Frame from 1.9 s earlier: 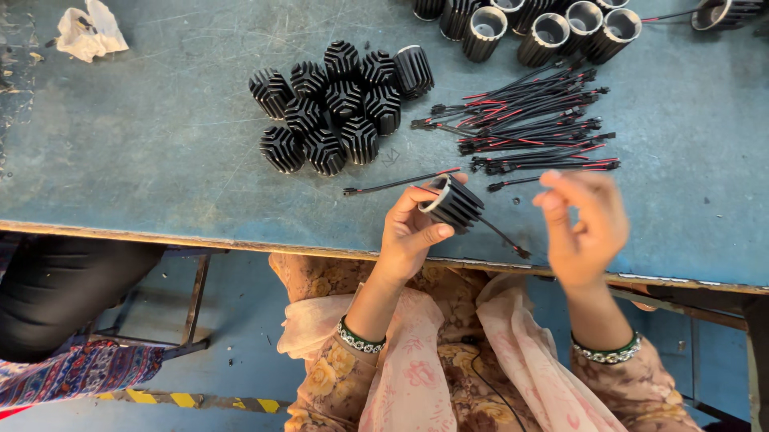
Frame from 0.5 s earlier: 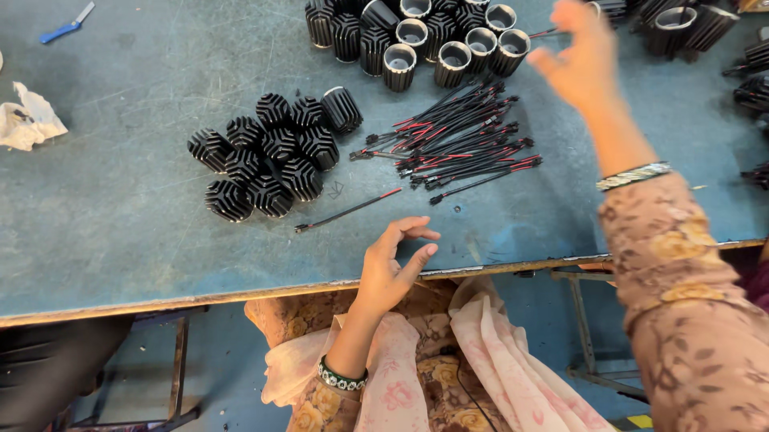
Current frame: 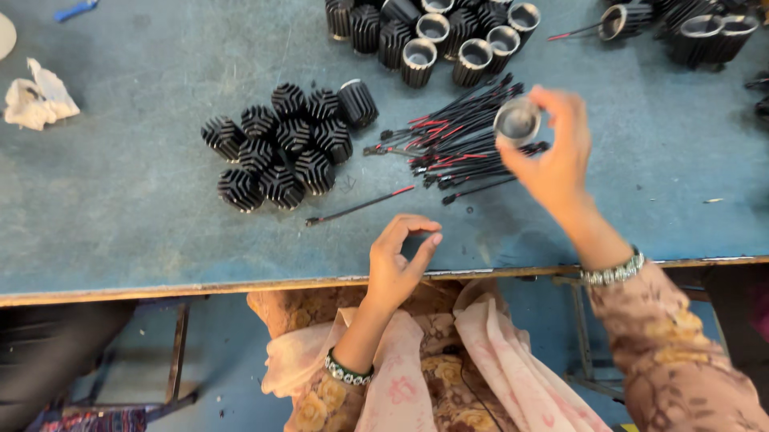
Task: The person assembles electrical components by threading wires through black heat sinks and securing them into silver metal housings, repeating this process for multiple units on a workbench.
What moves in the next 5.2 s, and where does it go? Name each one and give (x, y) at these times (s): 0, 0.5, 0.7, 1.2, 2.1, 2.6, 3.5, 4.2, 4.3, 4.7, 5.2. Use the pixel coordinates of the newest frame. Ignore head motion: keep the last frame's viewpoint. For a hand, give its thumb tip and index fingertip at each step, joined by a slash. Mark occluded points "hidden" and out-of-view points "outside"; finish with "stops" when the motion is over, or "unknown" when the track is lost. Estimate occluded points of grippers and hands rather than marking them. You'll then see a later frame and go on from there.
black finned heat sink with silver rim: (518, 122) (451, 212) (453, 214) (453, 216) (499, 212) (491, 216) (422, 225) (422, 225) (422, 225) (405, 192) (400, 205)
black and red wire with connector: (361, 205) (361, 205) (361, 205) (361, 205) (361, 205) (361, 205) (378, 200) (484, 235) (509, 221) (479, 248) (455, 267)
left hand: (436, 236)/(432, 227) (436, 229)/(423, 215) (437, 231)/(426, 217) (432, 226)/(425, 218) (343, 255)/(334, 252) (221, 298)/(224, 298) (361, 233)/(353, 206) (426, 254)/(396, 223) (441, 252)/(396, 200) (381, 186)/(412, 175) (378, 209)/(401, 175)
right hand: (505, 139)/(537, 99) (449, 220)/(458, 193) (453, 220)/(459, 194) (456, 223)/(456, 200) (480, 221)/(506, 191) (475, 226)/(498, 196) (463, 228)/(468, 189) (482, 243)/(475, 238) (505, 229)/(500, 224) (478, 252)/(483, 244) (446, 259)/(449, 251)

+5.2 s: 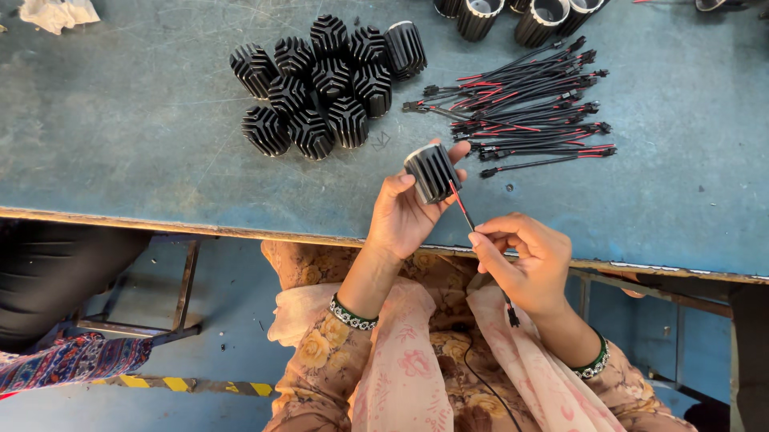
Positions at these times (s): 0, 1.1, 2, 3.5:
black finned heat sink with silver rim: (433, 173) (436, 191) (451, 199) (462, 203)
black and red wire with connector: (482, 247) (470, 247) (480, 264) hidden
left hand: (409, 174)/(438, 140) (413, 199)/(446, 145) (432, 215)/(454, 164) (479, 234)/(466, 173)
right hand: (476, 238)/(480, 230) (474, 243)/(477, 234) (476, 224)/(483, 220) (500, 196)/(510, 194)

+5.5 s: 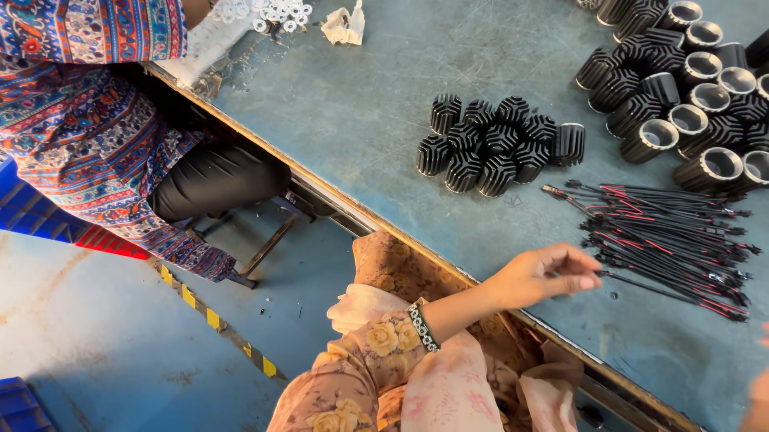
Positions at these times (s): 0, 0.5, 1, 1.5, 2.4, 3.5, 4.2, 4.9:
black finned heat sink with silver rim: (708, 169) (708, 169) (708, 169) (716, 177) (555, 217) (569, 236) (572, 236) (581, 246)
black and red wire with connector: hidden (602, 266) (658, 308) outside (645, 317) (657, 309) (658, 310) (647, 303)
left hand: (586, 285)/(595, 271) (568, 245)/(577, 233) (603, 217)/(607, 223) (760, 204)/(751, 158) (539, 195)/(582, 226) (561, 218)/(588, 235) (568, 223)/(586, 229) (584, 240)/(590, 230)
right hand: (726, 331)/(731, 331) (637, 305)/(636, 298) (684, 343)/(683, 338) outside/(765, 381) (663, 340)/(685, 353) (678, 333)/(697, 344) (680, 335)/(704, 349) (664, 317)/(678, 330)

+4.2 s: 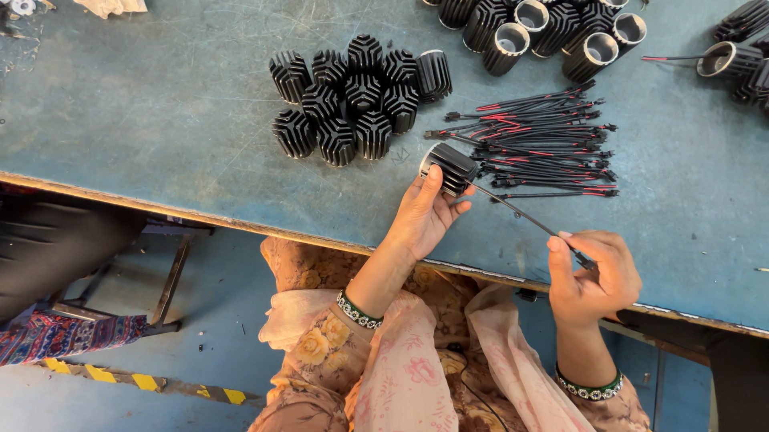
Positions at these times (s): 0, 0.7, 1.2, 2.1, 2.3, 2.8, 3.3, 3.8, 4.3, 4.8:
black finned heat sink with silver rim: (449, 168) (459, 175) (457, 173) (465, 176) (466, 177) (465, 176) (466, 179) (471, 178) stops
black and red wire with connector: (529, 218) (519, 216) (504, 212) (521, 217) (517, 216) (518, 221) (513, 218) (495, 224) (492, 215) (491, 215)
left hand: (432, 166)/(452, 163) (450, 178)/(455, 163) (448, 174)/(456, 166) (462, 183)/(459, 171) (462, 183)/(459, 171) (461, 184)/(459, 171) (461, 186)/(462, 171) (467, 187)/(469, 162) (476, 187)/(476, 160) (485, 199)/(473, 165)
right hand: (551, 233)/(570, 238) (535, 222)/(548, 229) (517, 218)/(526, 228) (514, 216)/(528, 215) (514, 215)/(527, 221) (509, 220)/(524, 220) (508, 219)/(521, 223) (499, 229)/(493, 229) stops

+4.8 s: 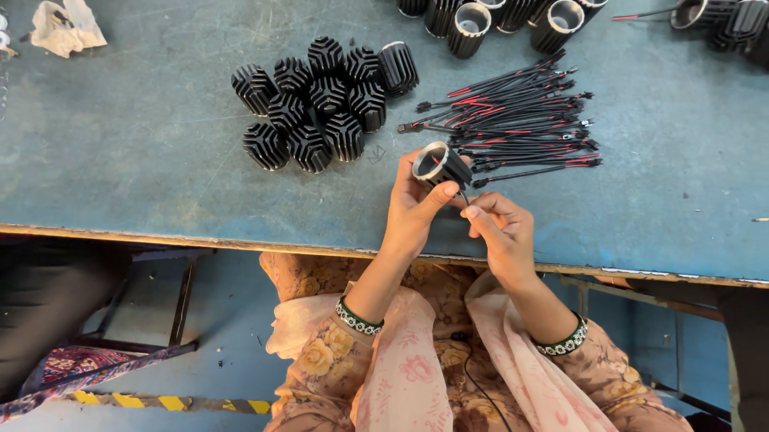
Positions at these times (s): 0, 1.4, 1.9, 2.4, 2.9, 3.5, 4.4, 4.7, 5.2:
black finned heat sink with silver rim: (441, 168) (335, 26) stops
black and red wire with connector: (466, 200) (571, 207) (561, 209) (470, 222) (497, 217) (475, 216) (474, 231) (477, 230) (468, 233)
black finned heat sink with silver rim: (467, 29) (479, 24) (465, 135) (420, 149) (422, 148) (422, 151) (422, 146) (423, 152) (425, 162)
left hand: (453, 186)/(440, 153) (491, 44)/outside (435, 128)/(472, 130) (394, 145)/(438, 148) (400, 156)/(423, 119) (393, 141)/(436, 133) (393, 139)/(441, 134) (400, 147)/(439, 131) (399, 161)/(440, 123)
right hand: (472, 211)/(467, 217) (575, 223)/(573, 221) (565, 229)/(556, 227) (478, 227)/(472, 237) (505, 225)/(494, 232) (485, 227)/(476, 234) (485, 233)/(481, 252) (486, 233)/(479, 251) (476, 238)/(470, 252)

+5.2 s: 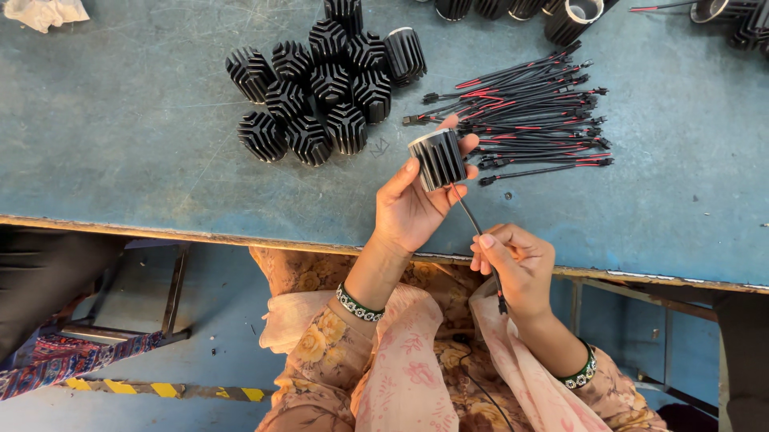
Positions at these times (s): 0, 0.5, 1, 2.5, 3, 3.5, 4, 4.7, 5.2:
black and red wire with connector: (478, 232) (473, 231) (472, 225) (479, 232) (507, 156) (634, 132) hidden hidden hidden
black finned heat sink with silver rim: (437, 160) (435, 162) (450, 173) (480, 193) (509, 183) (608, 150) (696, 113) outside outside
black finned heat sink with silver rim: (573, 19) (573, 19) (573, 19) (573, 19) (573, 19) (573, 19) (573, 19) (564, 51) (449, 158)
left hand: (410, 158)/(453, 118) (407, 163)/(450, 118) (423, 179)/(460, 125) (462, 201)/(473, 166) (496, 213)/(465, 132) (516, 230)/(468, 122) (490, 192)/(478, 143) (474, 184)/(468, 152) (420, 157)/(445, 142)
right hand: (486, 237)/(480, 251) (482, 241)/(474, 250) (477, 238)/(475, 241) (518, 192)/(515, 177) (509, 133)/(513, 141) (678, 104)/(671, 109) unknown

